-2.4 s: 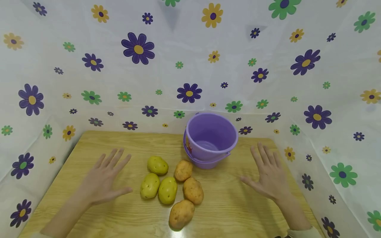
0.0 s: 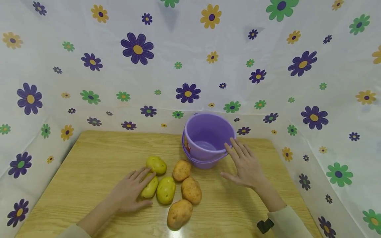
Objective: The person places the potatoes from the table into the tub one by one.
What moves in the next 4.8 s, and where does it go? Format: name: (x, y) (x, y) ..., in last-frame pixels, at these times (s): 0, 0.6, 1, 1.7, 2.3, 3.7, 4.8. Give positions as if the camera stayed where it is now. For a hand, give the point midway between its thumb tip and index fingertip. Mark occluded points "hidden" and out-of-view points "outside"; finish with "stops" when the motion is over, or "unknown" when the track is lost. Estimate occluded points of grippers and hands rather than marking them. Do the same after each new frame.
yellow-green potato: (149, 186) (149, 186) (148, 189) (146, 190) (147, 187) (166, 174) (184, 161)
left hand: (157, 185) (156, 186) (155, 186) (152, 187) (153, 184) (171, 171) (188, 159)

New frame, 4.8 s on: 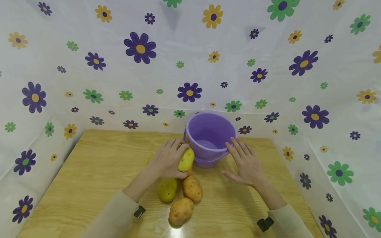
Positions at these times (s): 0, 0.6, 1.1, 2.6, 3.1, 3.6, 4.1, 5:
yellow-green potato: (186, 159) (194, 151) (200, 144) (205, 132) (205, 132) (203, 134) (203, 145) (203, 145)
left hand: (190, 158) (198, 150) (203, 143) (208, 132) (208, 131) (207, 132) (208, 132) (205, 135)

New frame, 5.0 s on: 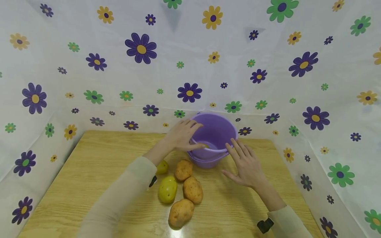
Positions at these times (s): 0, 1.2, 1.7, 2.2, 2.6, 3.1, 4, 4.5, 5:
left hand: (204, 135) (187, 145) (178, 152) (171, 158) (169, 161) (168, 163) (167, 164) stops

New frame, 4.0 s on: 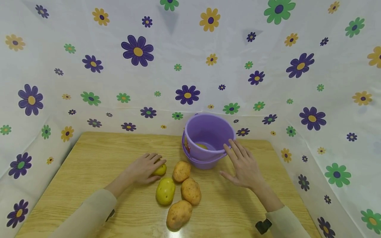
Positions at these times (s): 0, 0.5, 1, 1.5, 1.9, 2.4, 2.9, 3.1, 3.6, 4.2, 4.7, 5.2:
yellow-green potato: (158, 169) (158, 168) (159, 168) (161, 163) (165, 159) (166, 153) (170, 151) (171, 150) (175, 145) (182, 138) (191, 137) (197, 135)
left hand: (166, 167) (165, 168) (164, 168) (167, 164) (170, 159) (173, 154) (176, 153) (178, 152) (181, 147) (188, 140) (198, 139) (204, 138)

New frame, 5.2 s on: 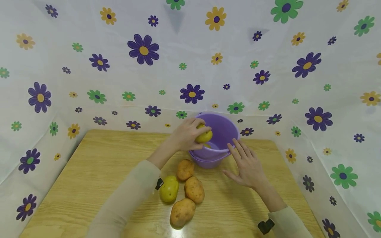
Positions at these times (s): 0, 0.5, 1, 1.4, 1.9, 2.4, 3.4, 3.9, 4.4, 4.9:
yellow-green potato: (203, 134) (206, 133) (208, 133) (208, 134) (205, 144) stops
left hand: (208, 137) (211, 136) (212, 135) (212, 136) (213, 136) (213, 137) (201, 151) (194, 163) (184, 177) (180, 188)

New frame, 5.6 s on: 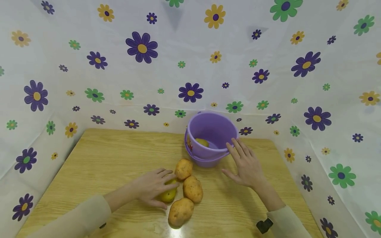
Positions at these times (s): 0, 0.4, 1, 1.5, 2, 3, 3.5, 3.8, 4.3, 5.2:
yellow-green potato: (168, 190) (168, 190) (170, 190) (170, 190) (169, 190) (170, 182) (173, 177) (175, 175) (179, 167) (190, 155)
left hand: (176, 193) (176, 194) (176, 194) (177, 193) (176, 193) (178, 183) (180, 178) (182, 176) (187, 169) (198, 157)

